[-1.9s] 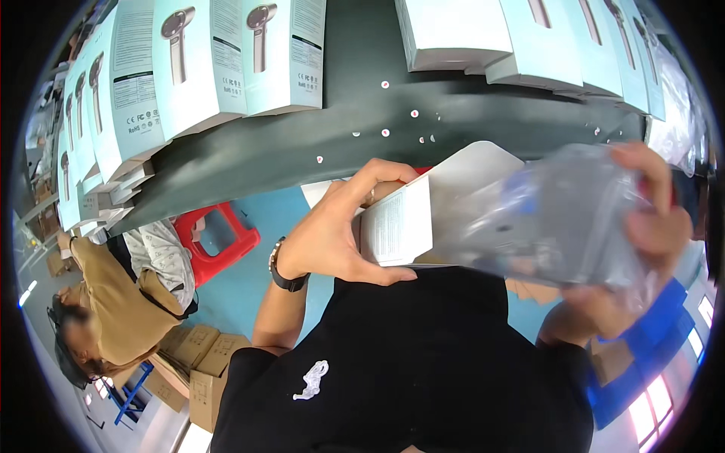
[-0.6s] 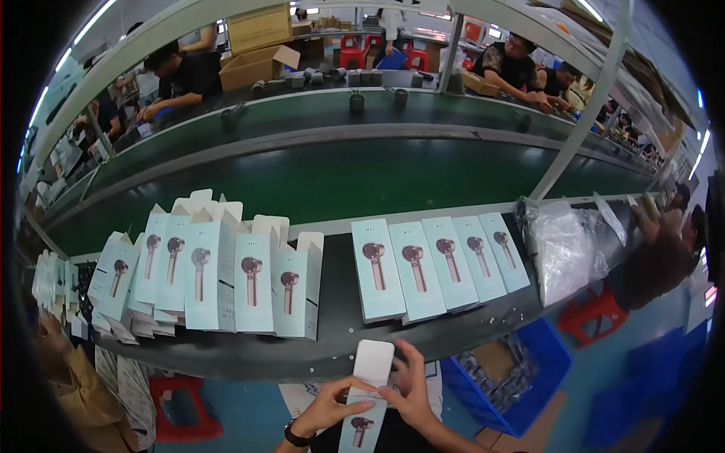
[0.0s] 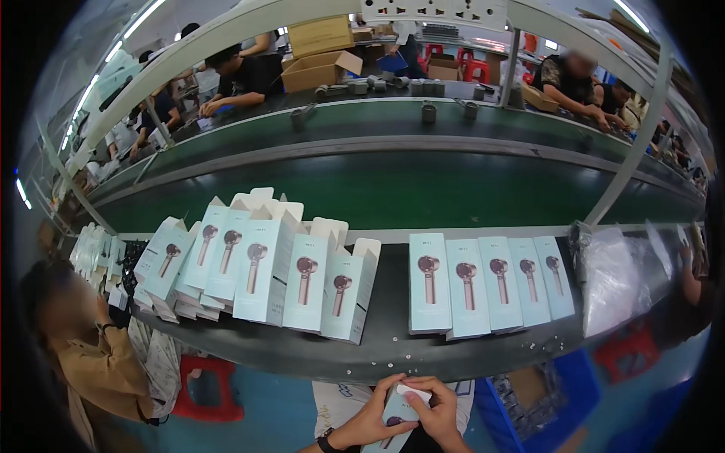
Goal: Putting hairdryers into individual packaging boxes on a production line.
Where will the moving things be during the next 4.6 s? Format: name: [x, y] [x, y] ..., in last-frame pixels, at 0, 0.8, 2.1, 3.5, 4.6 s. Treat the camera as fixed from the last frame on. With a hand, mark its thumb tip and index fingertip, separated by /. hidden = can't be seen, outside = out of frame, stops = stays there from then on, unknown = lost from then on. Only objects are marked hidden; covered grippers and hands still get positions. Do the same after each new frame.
mint hairdryer box: [397, 419] [402, 438] [574, 256] [571, 273] [571, 273]
mint hairdryer box: [306, 280] [306, 280] [306, 280] [329, 253] [381, 382]
bagged grey hairdryer: hidden hidden hidden [595, 247] [610, 368]
left hand: [415, 425]/[400, 374] [413, 417]/[415, 401] [435, 376]/[431, 358] [334, 290]/[330, 253] [368, 406]/[367, 363]
right hand: [408, 394]/[409, 385] [428, 417]/[422, 408] [568, 261]/[588, 239] [592, 244]/[612, 244] [625, 409]/[641, 377]

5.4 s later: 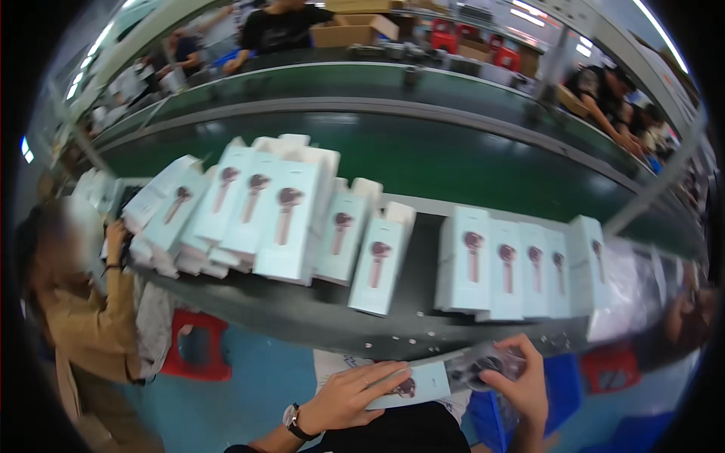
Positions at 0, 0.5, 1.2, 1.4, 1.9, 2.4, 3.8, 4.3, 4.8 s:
mint hairdryer box: [406, 385] [312, 358] [392, 382] [403, 383] [411, 387] [410, 414] [423, 423] stops
bagged grey hairdryer: [485, 368] [511, 351] [448, 358] [452, 359] [460, 370] [410, 378] hidden hidden hidden
left hand: [381, 407]/[409, 372] [303, 376]/[302, 328] [381, 403]/[386, 370] [391, 402]/[396, 373] [415, 410]/[402, 378] [419, 404]/[384, 354] [442, 414]/[431, 369] [445, 414]/[432, 369] [443, 383]/[434, 368]
right hand: [483, 377]/[500, 351] [568, 379]/[578, 354] [443, 362]/[455, 341] [445, 364]/[448, 350] [439, 379]/[471, 352] [418, 380]/[436, 352] [438, 395]/[438, 382] [443, 384]/[440, 374] [452, 373]/[453, 363]

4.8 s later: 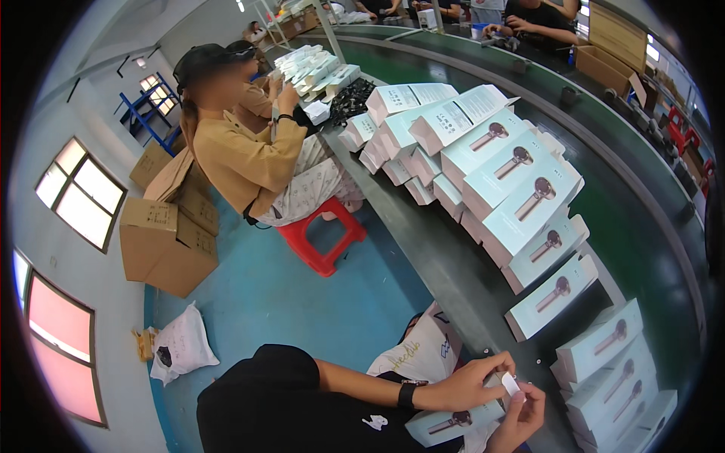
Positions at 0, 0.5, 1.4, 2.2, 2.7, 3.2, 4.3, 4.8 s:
mint hairdryer box: hidden hidden hidden [658, 399] hidden [656, 387] [663, 392] [639, 421]
mint hairdryer box: [455, 419] [457, 420] [468, 392] [638, 365] [641, 391] [644, 342] [657, 377] hidden
stack of closed mint boxes: [612, 383] [612, 383] [612, 383] [612, 383] [612, 357] [624, 343] [627, 351] [623, 424]
left hand: [505, 394]/[508, 378] [497, 404]/[514, 384] [498, 395]/[526, 362] [656, 383]/[673, 342] [604, 351]/[640, 289] [583, 336]/[616, 296] [598, 317]/[597, 284] outside

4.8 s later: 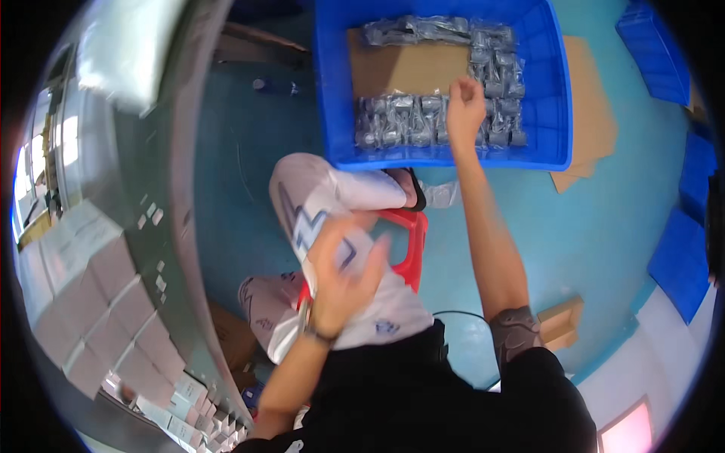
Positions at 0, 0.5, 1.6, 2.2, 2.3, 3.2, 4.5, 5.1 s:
bunch of bagged hairdryers: [379, 122] [380, 131] [379, 121] [363, 128] [374, 129] [259, 185] [56, 258] [56, 258]
bunch of bagged hairdryers: [425, 121] [431, 124] [417, 111] [385, 102] [383, 96] [492, 108] [56, 224] hidden
left hand: [379, 244]/[362, 219] [385, 131]/[355, 125] [387, 111]/[374, 116] [379, 112]/[375, 111] [390, 114]/[390, 110] [287, 195]/[295, 150] unknown
right hand: [455, 83]/[458, 80] [415, 129]/[438, 125] [407, 113]/[419, 112] [377, 106]/[382, 102] [386, 104]/[388, 98] [506, 97]/[497, 79] unknown

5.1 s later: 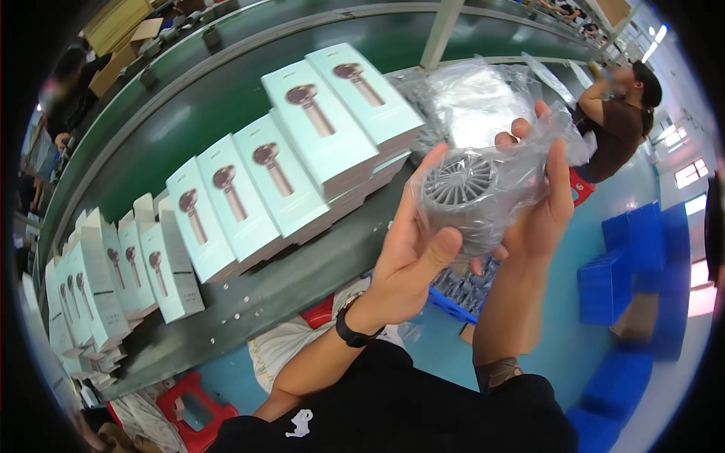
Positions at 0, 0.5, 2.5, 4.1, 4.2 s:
mint hairdryer box: [170, 270] [170, 270] [228, 392] [301, 361] [304, 361]
bagged grey hairdryer: [487, 187] [370, 326] [417, 224] [301, 341] [302, 332]
left hand: [466, 237]/[439, 152] [291, 365]/[224, 319] [212, 406]/[174, 393] [314, 366]/[288, 315] [311, 368]/[293, 320]
right hand: [566, 150]/[534, 109] [322, 354]/[333, 286] [560, 310]/[581, 243] [298, 358]/[306, 327] [297, 356]/[307, 323]

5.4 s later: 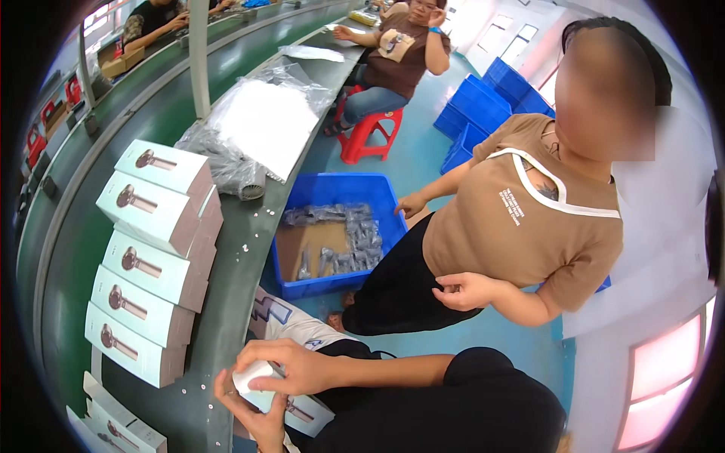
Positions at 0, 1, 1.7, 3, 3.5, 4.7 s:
mint hairdryer box: [283, 402] [277, 433] [177, 325] [264, 206] [172, 237] hidden
stack of closed mint boxes: [153, 300] [153, 300] [153, 300] [234, 282] [174, 295] [174, 295]
left hand: [285, 390]/[223, 371] [299, 411]/[255, 409] [208, 433]/[146, 442] [237, 360]/[181, 354] outside unknown
right hand: [256, 388]/[246, 374] [301, 418]/[260, 379] [243, 361]/[204, 266] [263, 203]/[235, 216] [231, 363]/[211, 385] outside/[146, 430]

